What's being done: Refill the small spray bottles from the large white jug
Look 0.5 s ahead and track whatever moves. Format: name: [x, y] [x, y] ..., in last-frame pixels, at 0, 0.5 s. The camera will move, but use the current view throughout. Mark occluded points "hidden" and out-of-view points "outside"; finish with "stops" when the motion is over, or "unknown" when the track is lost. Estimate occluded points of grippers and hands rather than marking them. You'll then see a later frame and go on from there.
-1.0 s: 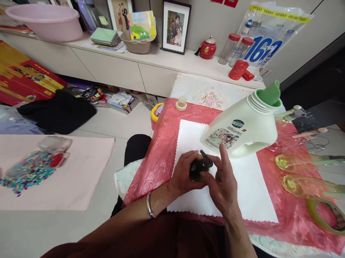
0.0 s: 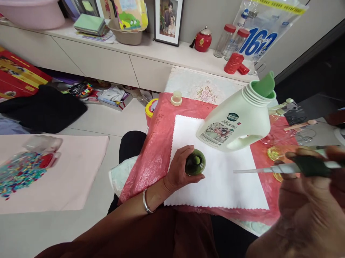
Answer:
black pump head with dip tube: [209, 159] [217, 159]

